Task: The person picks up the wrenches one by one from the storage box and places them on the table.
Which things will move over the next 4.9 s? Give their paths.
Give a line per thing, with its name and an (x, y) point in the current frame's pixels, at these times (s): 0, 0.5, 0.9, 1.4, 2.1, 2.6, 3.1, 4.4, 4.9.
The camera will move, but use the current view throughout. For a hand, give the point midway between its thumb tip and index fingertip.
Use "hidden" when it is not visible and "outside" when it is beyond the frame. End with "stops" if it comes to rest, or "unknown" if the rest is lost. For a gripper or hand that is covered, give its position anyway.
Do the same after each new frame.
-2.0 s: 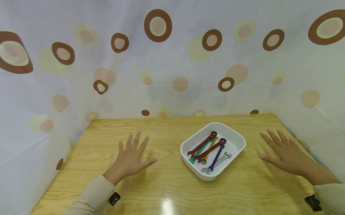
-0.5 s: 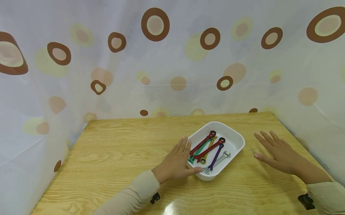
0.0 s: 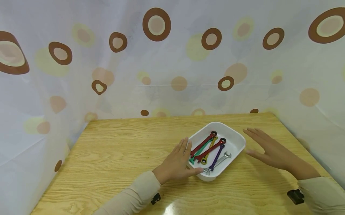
red combination wrench: (202, 145) (202, 145) (202, 145) (202, 144) (203, 145) (205, 148) (206, 148) (213, 140) (226, 135)
right hand: (245, 139) (216, 137) (205, 138) (201, 144) (202, 147) (202, 148) (203, 148) (208, 135) (220, 128)

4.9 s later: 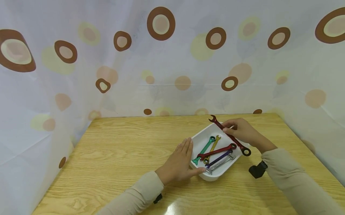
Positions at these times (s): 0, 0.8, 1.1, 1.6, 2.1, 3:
red combination wrench: (230, 135) (267, 159) (270, 171) (270, 181) (270, 184) (270, 184)
right hand: (224, 128) (261, 148) (265, 159) (264, 169) (264, 171) (264, 173)

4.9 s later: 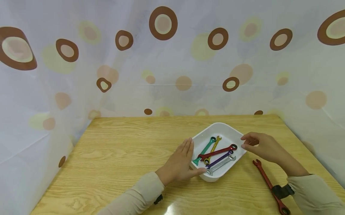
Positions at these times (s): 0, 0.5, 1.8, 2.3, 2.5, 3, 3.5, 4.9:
green combination wrench: (205, 150) (205, 150) (204, 151) (205, 150) (205, 150) (206, 150) (210, 147) (217, 135)
right hand: (242, 142) (223, 139) (205, 148) (206, 148) (206, 148) (206, 148) (210, 145) (218, 134)

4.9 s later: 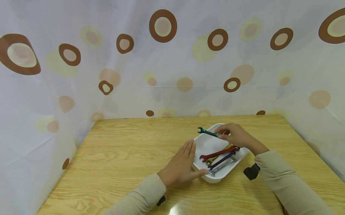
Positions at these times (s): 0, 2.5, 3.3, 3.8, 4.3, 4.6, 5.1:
green combination wrench: (218, 136) (287, 182) (288, 183) (288, 183) (287, 181) stops
right hand: (219, 135) (282, 173) unknown

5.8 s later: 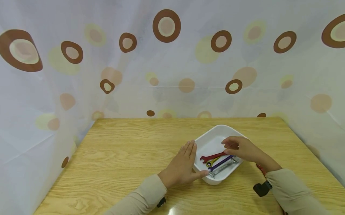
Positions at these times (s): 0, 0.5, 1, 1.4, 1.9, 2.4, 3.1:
right hand: (225, 146) (216, 149) (216, 153) (217, 155) (216, 154) (216, 150) (215, 147)

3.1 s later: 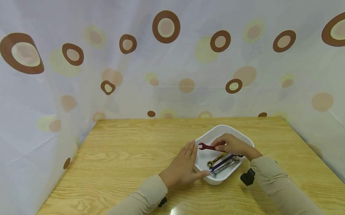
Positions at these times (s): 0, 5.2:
red combination wrench: (220, 149) (303, 181)
right hand: (215, 147) (294, 162)

